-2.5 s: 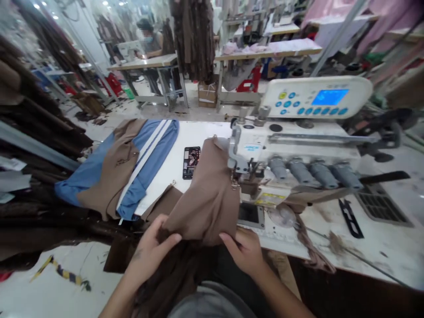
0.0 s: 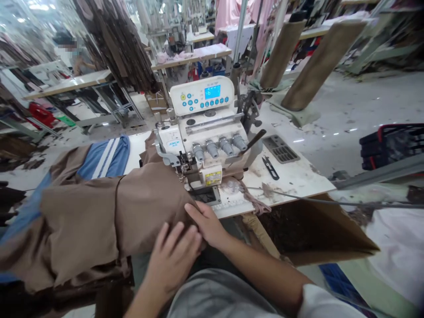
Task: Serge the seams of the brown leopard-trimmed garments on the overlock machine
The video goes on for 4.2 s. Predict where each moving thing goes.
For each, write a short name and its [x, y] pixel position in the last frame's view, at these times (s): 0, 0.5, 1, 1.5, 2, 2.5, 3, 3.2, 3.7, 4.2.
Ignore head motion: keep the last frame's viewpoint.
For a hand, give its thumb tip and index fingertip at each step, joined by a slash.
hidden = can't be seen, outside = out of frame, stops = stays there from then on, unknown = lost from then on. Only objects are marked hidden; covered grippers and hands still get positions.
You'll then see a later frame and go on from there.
brown garment: [119, 216] [111, 220] [111, 217] [116, 213] [119, 210] [114, 205] [118, 199] [104, 198] [90, 212] [110, 234]
left hand: [188, 243]/[194, 231] [137, 203]/[124, 193] [180, 201]/[189, 186] [181, 204]/[187, 186] [172, 194]/[178, 180] [166, 169]/[168, 162] [177, 194]/[177, 179] [173, 178]/[171, 168] [153, 199]/[143, 179] [201, 207]/[203, 218]
right hand: [186, 204]/[186, 216] [177, 202]/[190, 214] [184, 207]/[193, 220] [187, 204]/[194, 219] [183, 213]/[196, 224] [183, 208]/[189, 219] [186, 199]/[183, 207] [187, 192]/[182, 199] [181, 203]/[179, 208] [206, 189]/[205, 197]

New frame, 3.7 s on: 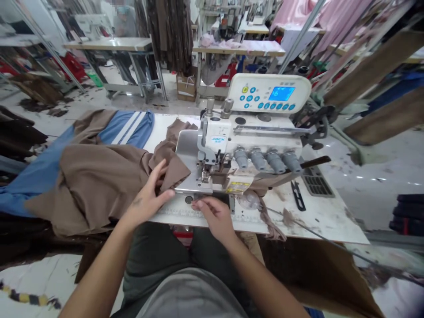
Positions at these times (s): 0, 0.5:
brown garment: [109, 181] [123, 210]
left hand: [171, 187]/[165, 163] [219, 212]/[216, 224]
right hand: [199, 201]/[193, 204] [230, 196]/[223, 203]

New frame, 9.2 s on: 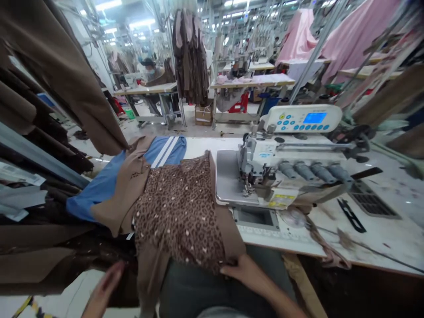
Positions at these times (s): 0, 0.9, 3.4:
leopard-print panel with brown waistband: [182, 212] [175, 249] [217, 215]
brown and leopard-print fabric panel: [126, 185] [126, 185] [172, 216]
left hand: [114, 251]/[119, 249] [134, 164]/[130, 164] [165, 300]/[166, 307]
right hand: [220, 272]/[216, 253] outside [197, 299]/[187, 302]

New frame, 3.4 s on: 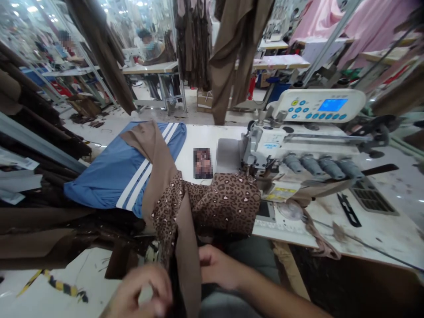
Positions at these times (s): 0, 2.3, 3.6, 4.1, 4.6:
brown and leopard-print fabric panel: [169, 203] [3, 67] [124, 163] stops
brown leopard-trimmed garment on clip hanger: hidden hidden hidden [72, 191] outside
right hand: [190, 283]/[181, 283] [154, 31]/[151, 22] unknown

